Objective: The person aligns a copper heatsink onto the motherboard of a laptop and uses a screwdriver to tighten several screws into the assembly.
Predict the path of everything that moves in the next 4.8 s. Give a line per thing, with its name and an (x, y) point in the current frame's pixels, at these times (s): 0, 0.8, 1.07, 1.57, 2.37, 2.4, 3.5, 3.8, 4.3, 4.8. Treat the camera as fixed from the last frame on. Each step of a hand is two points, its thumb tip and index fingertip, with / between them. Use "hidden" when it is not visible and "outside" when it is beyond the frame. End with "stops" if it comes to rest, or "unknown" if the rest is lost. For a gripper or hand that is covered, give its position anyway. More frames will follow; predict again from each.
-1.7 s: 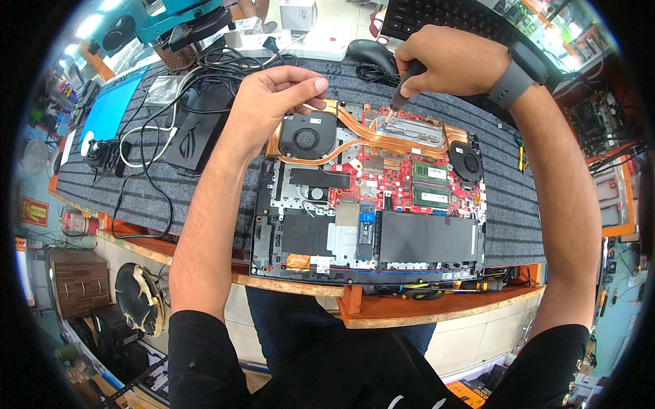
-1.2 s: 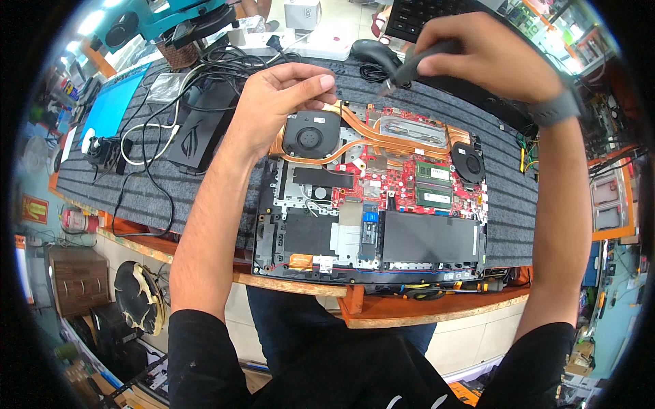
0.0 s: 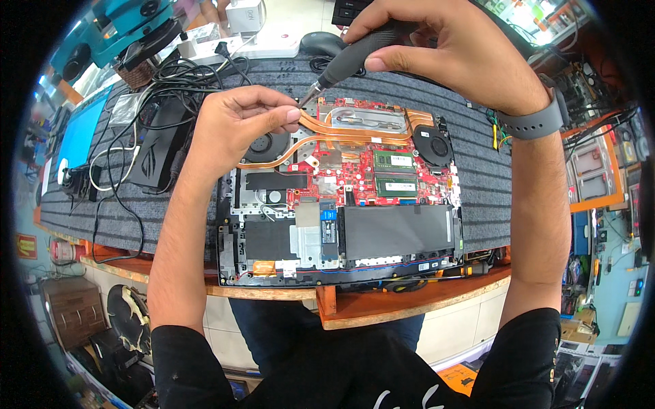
black-handled screwdriver: (353, 59) (400, 106) (398, 107) (389, 107) (385, 108) (387, 114) (387, 106) (387, 111) (386, 108) (385, 98)
tiny screw: (299, 108) (366, 146) (365, 146) (365, 146) hidden hidden hidden hidden hidden hidden
left hand: (288, 109)/(290, 102) (274, 85)/(280, 78) (273, 84)/(279, 79) (274, 80)/(280, 79) (282, 85)/(280, 81) (282, 85)/(281, 81) (286, 68)/(279, 67) (283, 80)/(285, 76) (267, 93)/(271, 88) (274, 93)/(279, 86)
right hand: (375, 58)/(365, 32) (413, 108)/(405, 88) (410, 112)/(401, 91) (386, 109)/(402, 95) (393, 105)/(390, 81) (392, 106)/(389, 82) (378, 107)/(398, 96) (385, 110)/(397, 93) (387, 111)/(395, 95) (388, 102)/(391, 83)

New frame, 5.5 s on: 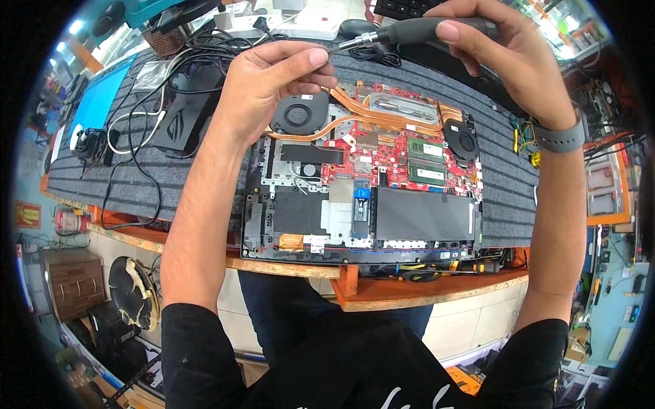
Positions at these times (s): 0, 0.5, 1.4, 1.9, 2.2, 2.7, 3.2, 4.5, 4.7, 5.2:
black-handled screwdriver: (407, 32) (411, 42) (425, 88) (416, 92) (398, 94) stops
tiny screw: (329, 52) (336, 72) (378, 123) (379, 129) (375, 130) hidden hidden hidden hidden hidden
left hand: (313, 54)/(321, 52) (326, 74)/(329, 70) (323, 56)/(330, 46) (319, 53)/(328, 45) (310, 44)/(321, 43) (322, 54)/(325, 47) (321, 65)/(324, 61) (324, 70)/(327, 65) (322, 67)/(325, 64) (318, 63)/(321, 58)
right hand: (440, 24)/(438, 23) (440, 38)/(434, 25) (438, 86)/(433, 70) (423, 97)/(418, 78) (400, 88)/(407, 71) (407, 90)/(407, 68) (399, 88)/(415, 74) (413, 83)/(418, 68) (395, 86)/(424, 78) (400, 90)/(422, 76)

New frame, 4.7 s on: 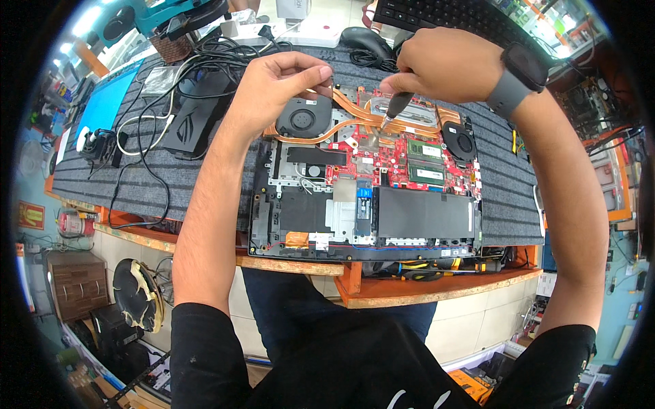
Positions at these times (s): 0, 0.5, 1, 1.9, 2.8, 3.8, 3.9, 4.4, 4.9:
black-handled screwdriver: (401, 98) (399, 102) (401, 92) (392, 26) (434, 80) (422, 81) (421, 74) stops
tiny screw: hidden hidden hidden (320, 46) (398, 110) (397, 111) hidden hidden hidden
left hand: (325, 74)/(329, 71) (322, 70)/(324, 65) (322, 67)/(325, 62) (304, 50)/(316, 44) (264, 27)/(290, 24) (316, 60)/(317, 54) (318, 62)/(321, 59) (323, 75)/(326, 71) (330, 66)/(333, 61)
right hand: (395, 90)/(422, 83) (399, 95)/(420, 80) (404, 90)/(407, 73) (420, 21)/(418, 15) (440, 82)/(440, 72) (419, 72)/(429, 59) (420, 74)/(426, 59) (417, 79)/(426, 66) (416, 78)/(423, 67)

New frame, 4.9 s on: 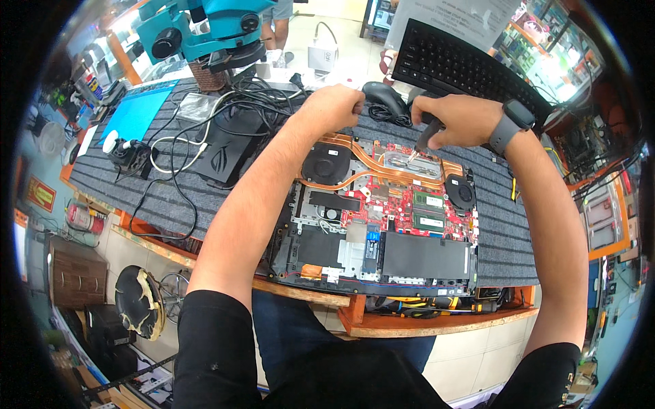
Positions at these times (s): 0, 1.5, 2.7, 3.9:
black-handled screwdriver: (429, 131) (427, 130) (408, 86) (421, 105)
tiny screw: hidden hidden (342, 99) (361, 119)
left hand: (351, 118)/(353, 113) (356, 138)/(357, 130) (328, 103)/(339, 96) (353, 120)/(356, 116)
right hand: (423, 135)/(431, 124) (425, 135)/(430, 121) (430, 82)/(424, 75) (441, 107)/(435, 95)

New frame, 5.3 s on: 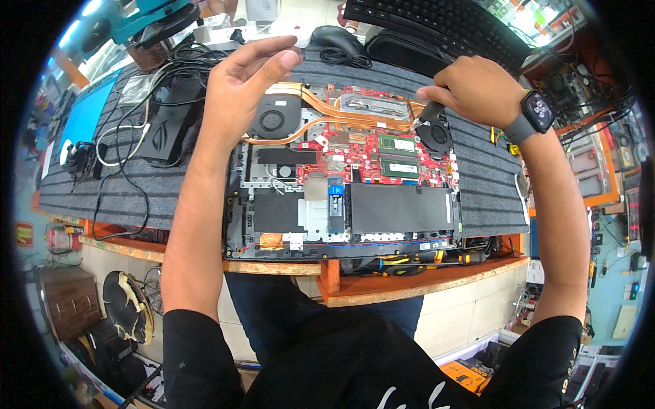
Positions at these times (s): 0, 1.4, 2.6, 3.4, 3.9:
black-handled screwdriver: (430, 110) (434, 110) (437, 104) (433, 103) (386, 27)
left hand: (289, 55)/(291, 39) (302, 58)/(296, 50) (297, 78)/(296, 71) (301, 79)/(301, 68) (290, 49)/(300, 48)
right hand: (444, 104)/(452, 93) (440, 103)/(444, 94) (433, 101)/(446, 95) (440, 104)/(445, 92) (411, 26)/(410, 22)

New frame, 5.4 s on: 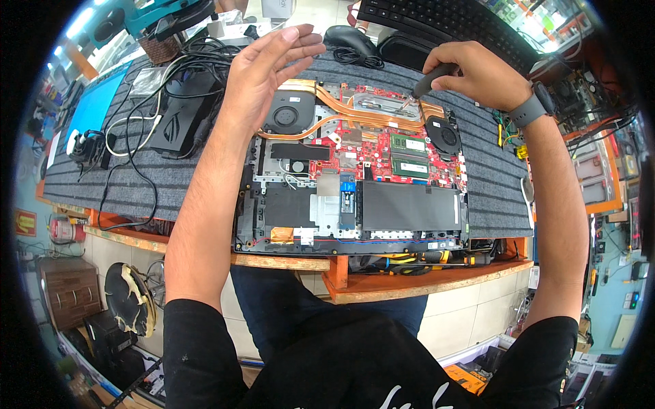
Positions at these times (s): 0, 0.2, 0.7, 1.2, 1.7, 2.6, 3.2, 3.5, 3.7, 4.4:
left hand: (292, 32)/(309, 31) (290, 31)/(307, 31) (287, 31)/(302, 31) (316, 70)/(315, 62) (316, 72)/(313, 62) (301, 69)/(301, 59) (304, 68)/(304, 59) stops
right hand: (437, 84)/(432, 69) (435, 83)/(429, 68) (415, 71)/(433, 66) (424, 79)/(430, 65) (418, 81)/(426, 71) (416, 72)/(432, 69) (421, 81)/(434, 74) stops

